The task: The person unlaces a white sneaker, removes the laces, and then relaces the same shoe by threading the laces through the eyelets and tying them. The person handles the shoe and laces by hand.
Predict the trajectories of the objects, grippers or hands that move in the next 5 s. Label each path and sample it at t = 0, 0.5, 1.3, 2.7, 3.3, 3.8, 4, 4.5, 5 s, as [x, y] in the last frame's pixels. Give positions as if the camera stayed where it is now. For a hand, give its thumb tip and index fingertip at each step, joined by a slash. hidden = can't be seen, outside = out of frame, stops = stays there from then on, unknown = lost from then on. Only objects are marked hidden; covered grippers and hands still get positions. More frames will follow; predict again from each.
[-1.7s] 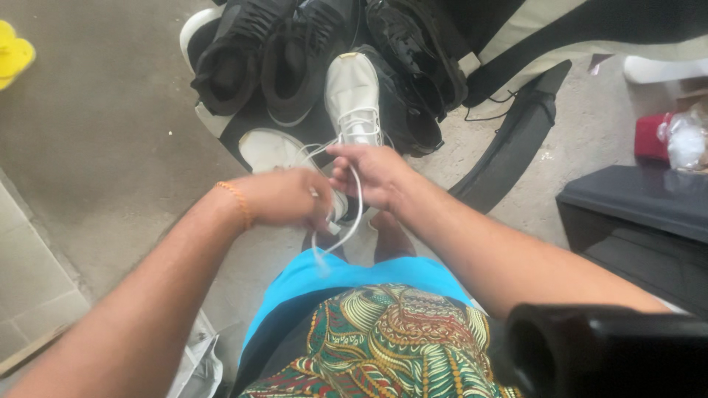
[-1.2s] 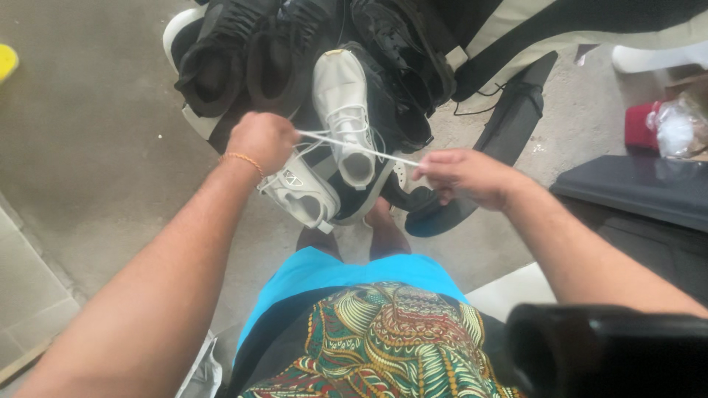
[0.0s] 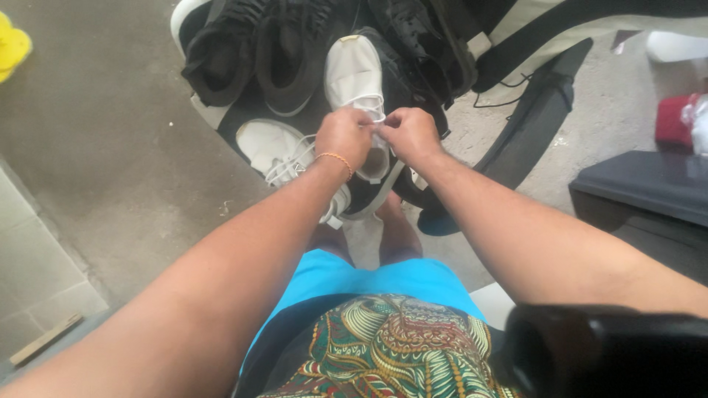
white sneaker: [357, 99] [354, 96] [356, 97] [343, 105] [339, 105] [334, 110] [343, 106] [345, 102] [339, 114]
white shoelace: [371, 116] [379, 112] [387, 118] [390, 120] [392, 123] [338, 121] [335, 121] [340, 119] [326, 137]
left hand: [374, 127]/[372, 123] [377, 120]/[378, 116] [374, 136]/[368, 116] [362, 158]/[367, 147] [319, 145]/[317, 139] [332, 138]/[322, 134] [323, 137]/[323, 128] [330, 137]/[331, 131] [282, 159]/[276, 149]
right hand: [378, 130]/[387, 125] [388, 124]/[385, 125] [421, 101]/[419, 97] [474, 83]/[466, 75] [557, 76]/[547, 79] [351, 132]/[350, 124] [339, 137]/[335, 130] [342, 131]/[340, 130] [361, 141]/[355, 136]

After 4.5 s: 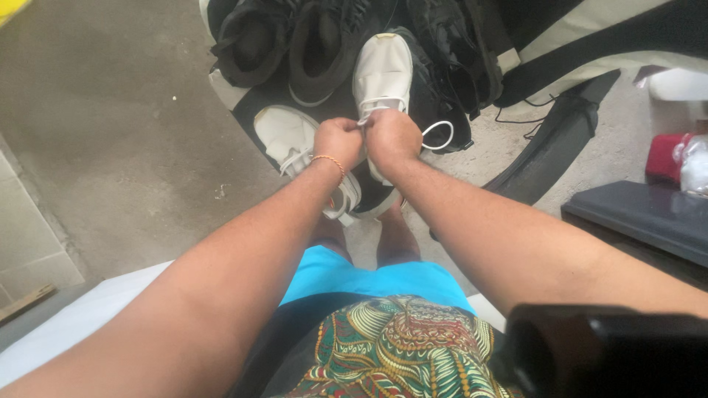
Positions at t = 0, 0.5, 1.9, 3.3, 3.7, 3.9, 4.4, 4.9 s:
white sneaker: [383, 99] [382, 110] [403, 113] [403, 113] [403, 113] [415, 108] [401, 97] [401, 98]
white shoelace: [370, 115] [351, 132] [377, 122] [402, 166] [406, 130] [415, 126] [413, 115] [411, 123]
left hand: [357, 132]/[357, 126] [305, 148]/[301, 138] [331, 134]/[338, 131] [380, 171]/[396, 141] [401, 148]/[400, 148] [411, 136]/[408, 132] [411, 131]/[409, 125] [392, 122]/[393, 115]
right hand: [372, 127]/[369, 126] [391, 140]/[386, 134] [421, 162]/[419, 156] [454, 174]/[452, 182] [418, 144]/[421, 149] [419, 137]/[423, 133] [419, 127]/[415, 125] [441, 128]/[440, 132]

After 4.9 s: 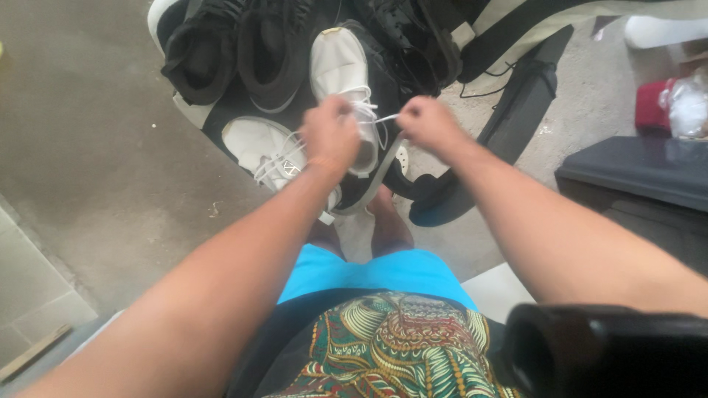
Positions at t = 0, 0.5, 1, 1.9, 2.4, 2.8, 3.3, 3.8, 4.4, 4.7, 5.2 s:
white sneaker: [344, 95] [336, 108] [332, 107] [326, 117] [327, 117] [328, 115] [317, 123] [317, 123] [317, 123] [320, 120] [322, 115]
white shoelace: [370, 116] [367, 124] [353, 121] [337, 121] [339, 121] [338, 120] [327, 123] [327, 128] [323, 127] [312, 122] [302, 124]
left hand: [348, 119]/[348, 111] [332, 142]/[322, 137] [328, 137]/[311, 125] [315, 131]/[291, 111] [313, 131]/[295, 114] [314, 131]/[277, 108] [276, 108]/[267, 90] [260, 123]/[266, 108] [210, 107]/[196, 85] [306, 142]/[296, 131] [300, 132]/[288, 121]
right hand: [400, 116]/[400, 120] [460, 65]/[457, 65] [392, 119]/[387, 117] [359, 154]/[364, 159] [381, 154]/[381, 156] [389, 117]/[387, 119] [403, 106]/[403, 108] [394, 102]/[394, 102] [379, 94]/[376, 92] [323, 125]/[323, 120] [310, 124]/[313, 126]

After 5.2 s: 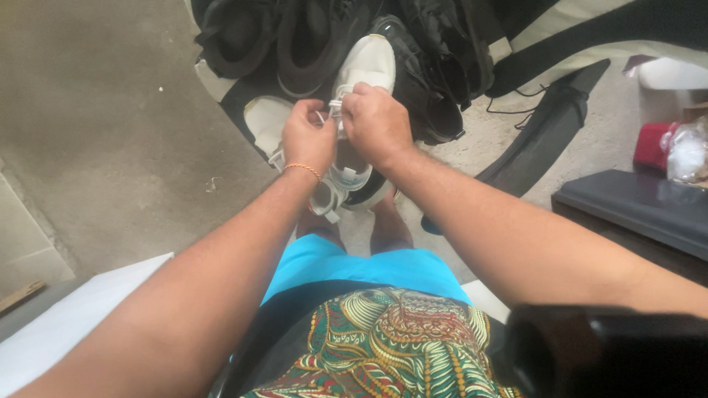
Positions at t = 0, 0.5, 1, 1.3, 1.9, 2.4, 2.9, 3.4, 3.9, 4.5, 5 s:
white sneaker: [358, 105] [353, 103] [357, 106] [364, 109] [359, 111] [360, 110] [358, 116] [380, 121] [373, 117] [369, 110] [368, 108]
white shoelace: [335, 111] [337, 107] [364, 110] [369, 112] [362, 116] [368, 121] [366, 127] [401, 133] [374, 123] [353, 113] [359, 113]
left hand: [331, 119]/[319, 106] [334, 124]/[324, 110] [333, 117]/[324, 105] [328, 127]/[319, 131] [303, 127]/[304, 144] [358, 160]/[356, 160] [378, 164]/[377, 162] [443, 175]/[440, 174] [345, 143]/[342, 142] [335, 137]/[341, 130] [340, 133]/[340, 123]
right hand: [345, 112]/[348, 114] [346, 121]/[347, 120] [414, 142]/[419, 138] [407, 148]/[410, 147] [414, 141]/[415, 143] [411, 146]/[409, 154] [417, 153]/[412, 163] [406, 160]/[398, 159] [384, 156]/[392, 151] [359, 140]/[371, 138] [374, 141]/[381, 137]

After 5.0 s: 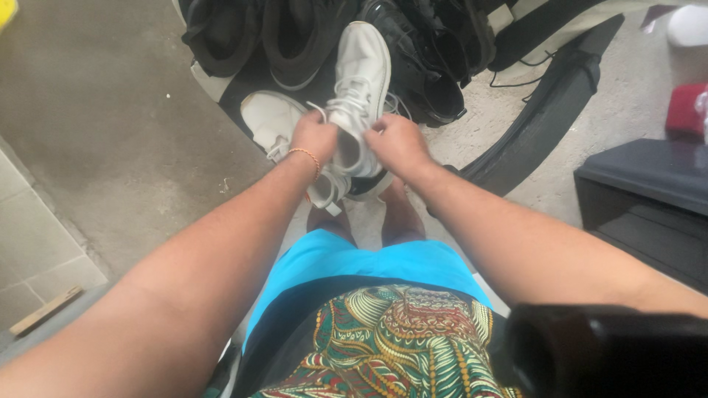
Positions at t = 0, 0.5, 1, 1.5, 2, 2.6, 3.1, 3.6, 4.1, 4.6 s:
white shoelace: [350, 104] [353, 104] [353, 105] [358, 114] [350, 118] [371, 116] [371, 118] [358, 101] [357, 113] [356, 131]
left hand: [331, 126]/[332, 115] [329, 129]/[332, 125] [333, 130]/[332, 120] [340, 160]/[342, 151] [301, 141]/[298, 129] [403, 149]/[398, 149] [426, 191]/[419, 203] [350, 122]/[356, 105] [341, 129]/[342, 127] [353, 162]/[347, 178]
right hand: [365, 133]/[374, 128] [380, 112]/[380, 98] [374, 125]/[378, 119] [375, 119]/[383, 118] [379, 137]/[382, 140] [408, 121]/[411, 127] [415, 140]/[405, 152] [360, 120]/[372, 115] [384, 129]/[396, 110] [357, 136]/[350, 142]

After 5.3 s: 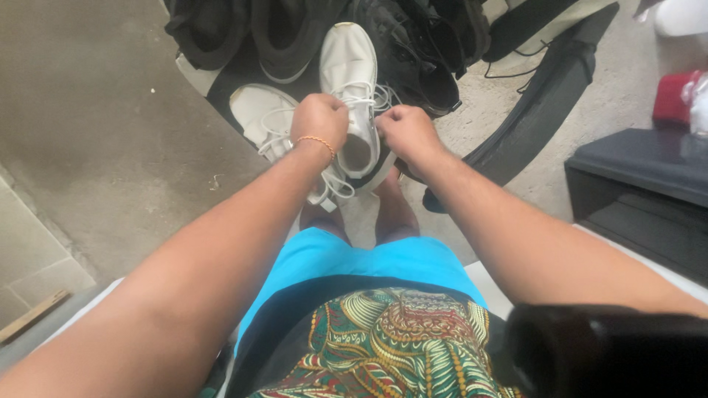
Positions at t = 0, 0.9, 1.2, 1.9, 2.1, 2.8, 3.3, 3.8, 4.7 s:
white shoelace: [358, 99] [367, 96] [364, 99] [367, 97] [373, 106] [396, 101] [329, 105] [336, 105] [335, 103]
left hand: [342, 109]/[343, 108] [363, 114]/[363, 106] [351, 123]/[349, 108] [358, 118]/[368, 110] [312, 107]/[314, 92] [332, 126]/[322, 130] [324, 122]/[322, 115] [329, 122]/[331, 119] [268, 122]/[278, 104]
right hand: [376, 122]/[375, 126] [376, 108]/[375, 111] [387, 113]/[386, 112] [376, 103]/[377, 102] [441, 78]/[430, 77] outside [343, 123]/[342, 120] [342, 118]/[341, 118] [371, 130]/[370, 122]

